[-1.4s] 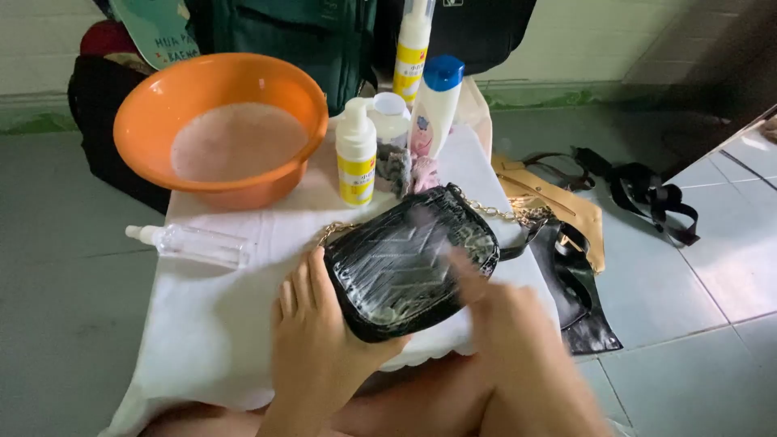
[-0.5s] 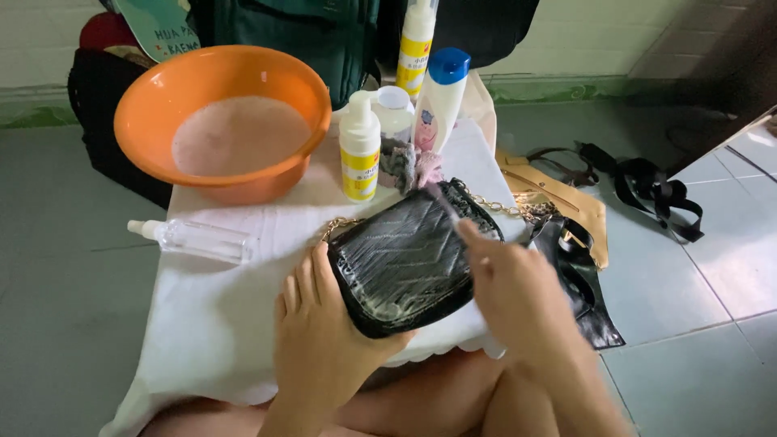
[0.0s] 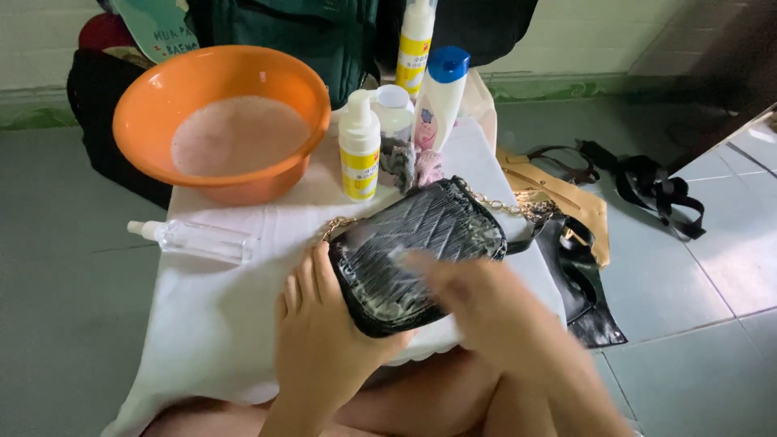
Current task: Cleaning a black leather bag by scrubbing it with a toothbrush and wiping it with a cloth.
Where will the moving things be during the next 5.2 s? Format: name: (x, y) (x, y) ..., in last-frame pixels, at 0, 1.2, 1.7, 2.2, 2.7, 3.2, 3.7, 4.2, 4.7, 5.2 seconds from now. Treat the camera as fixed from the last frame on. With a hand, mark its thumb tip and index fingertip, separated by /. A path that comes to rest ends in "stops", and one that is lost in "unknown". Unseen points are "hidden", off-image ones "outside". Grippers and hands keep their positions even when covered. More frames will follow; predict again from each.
pink and white toothbrush: (403, 257) (393, 303) (468, 257) (455, 277) (427, 318) (500, 275) (467, 313) (440, 338) (506, 292) (480, 313)
right hand: (444, 295)/(407, 269) (442, 345)/(406, 312) (491, 305)/(469, 270) (498, 337)/(466, 298) (481, 390)/(464, 392) (527, 359)/(508, 296) (525, 357)/(511, 305) (482, 386)/(447, 363) (461, 364)/(478, 338) (527, 353)/(522, 295)

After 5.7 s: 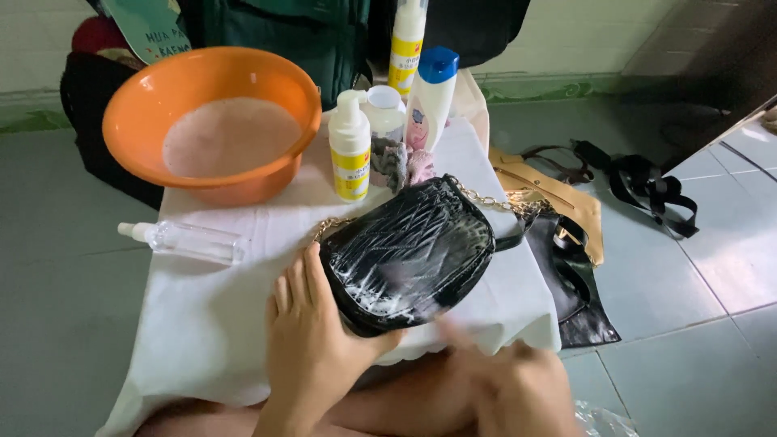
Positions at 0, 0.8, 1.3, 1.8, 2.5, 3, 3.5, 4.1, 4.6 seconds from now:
pink and white toothbrush: (435, 313) (474, 243) (393, 310) (470, 232) (429, 249) (436, 219) (372, 271) (397, 267) (480, 228)
right hand: (482, 390)/(449, 357) (509, 293)/(486, 278) (440, 356)/(411, 325) (501, 278)/(480, 247) (463, 295)/(436, 267) (468, 255)/(445, 231) (413, 308)/(384, 280) (446, 315)/(418, 312) (508, 272)/(486, 243)

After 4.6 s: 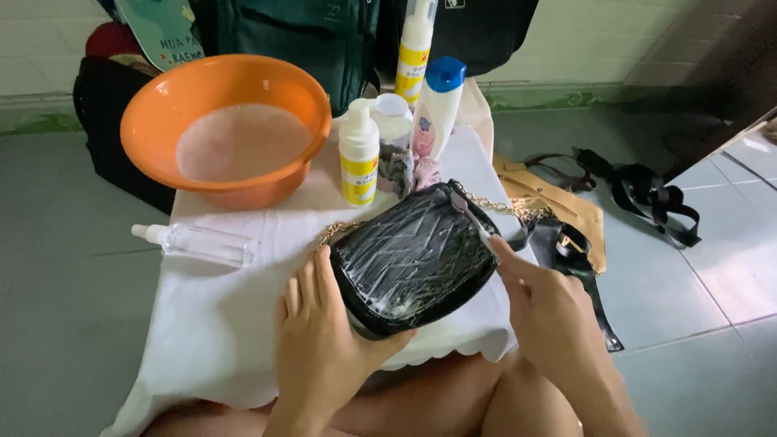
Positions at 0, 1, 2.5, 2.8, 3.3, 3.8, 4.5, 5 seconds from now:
pink and white toothbrush: (486, 235) (465, 300) hidden (424, 335) (492, 261) (428, 281) (465, 239) (389, 288)
left hand: (415, 328)/(329, 248) (412, 333)/(329, 248) (413, 416)/(321, 340) (414, 336)/(327, 249) (413, 333)/(328, 247) (414, 333)/(328, 248) (416, 331)/(328, 249) (408, 329)/(328, 247)
right hand: (513, 280)/(492, 251) (512, 370)/(493, 368) unknown

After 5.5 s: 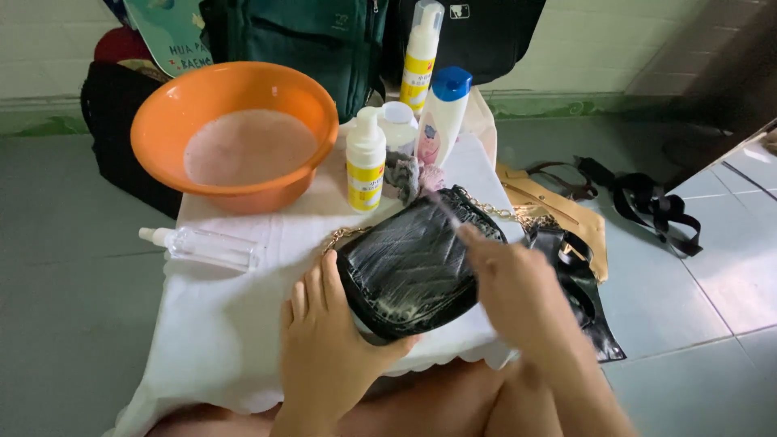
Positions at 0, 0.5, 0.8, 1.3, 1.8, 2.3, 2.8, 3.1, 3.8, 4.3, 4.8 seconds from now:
pink and white toothbrush: (458, 226) (417, 259) (415, 275) (519, 312) (396, 352) (325, 329) (317, 342) (316, 346) (305, 298) (326, 311) (362, 340)
left hand: (414, 334)/(335, 255) (416, 331)/(335, 254) (417, 331)/(335, 255) (424, 339)/(328, 253) (422, 415)/(425, 383) (304, 385)/(314, 359) (280, 367)/(291, 340) (280, 370)/(294, 343) (294, 345)/(296, 335) (302, 336)/(310, 319) (326, 341)/(335, 340)
right hand: (435, 385)/(419, 375) (470, 296)/(465, 300) (466, 311)/(434, 294) (533, 355)/(515, 326) (422, 402)/(426, 364) (536, 255)/(535, 231) (501, 229)/(493, 216) (495, 229)/(487, 223) stops

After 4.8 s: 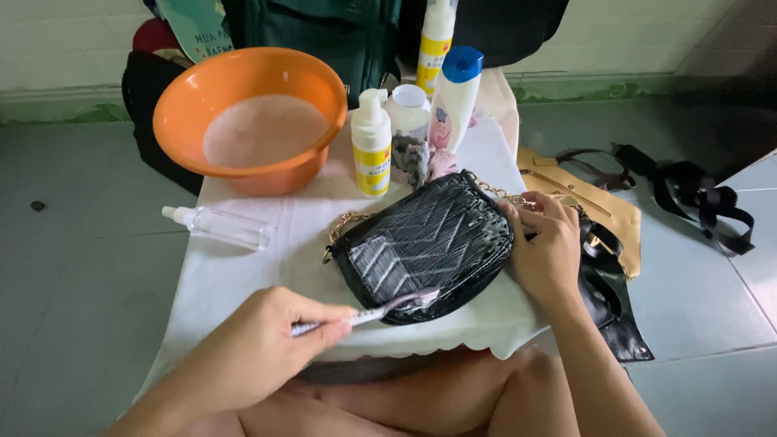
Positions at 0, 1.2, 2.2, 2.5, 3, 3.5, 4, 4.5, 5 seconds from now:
pink and white toothbrush: (364, 316) (348, 248) (404, 282) (400, 270) (390, 228) (405, 214) (447, 258) (428, 223) (417, 198)
left hand: (328, 314)/(338, 315) (349, 286)/(357, 283) (375, 286)/(384, 287) (378, 288)/(396, 278) (385, 268)/(405, 255) (389, 237)/(409, 231) (409, 247)/(431, 245) (407, 242)/(438, 224) (406, 218)/(426, 210)

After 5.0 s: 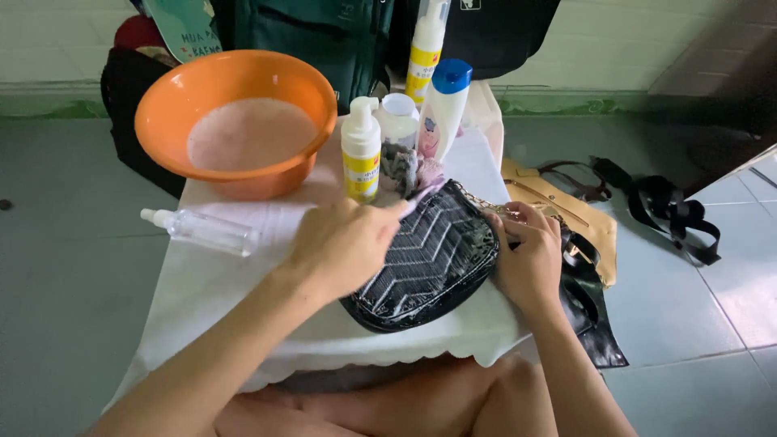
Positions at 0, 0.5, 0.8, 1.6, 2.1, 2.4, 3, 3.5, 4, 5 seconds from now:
pink and white toothbrush: (406, 208) (439, 254) (417, 233) (436, 275) (436, 282) (432, 285) (424, 277) (360, 309) (285, 274) (291, 264)
left hand: (395, 228)/(414, 219) (409, 251)/(432, 247) (411, 275)/(430, 263) (418, 290)/(435, 277) (411, 302)/(428, 290) (408, 295)/(422, 284) (406, 285)/(424, 277) (328, 322)/(357, 305) (255, 323)/(286, 299) (272, 290)/(296, 265)

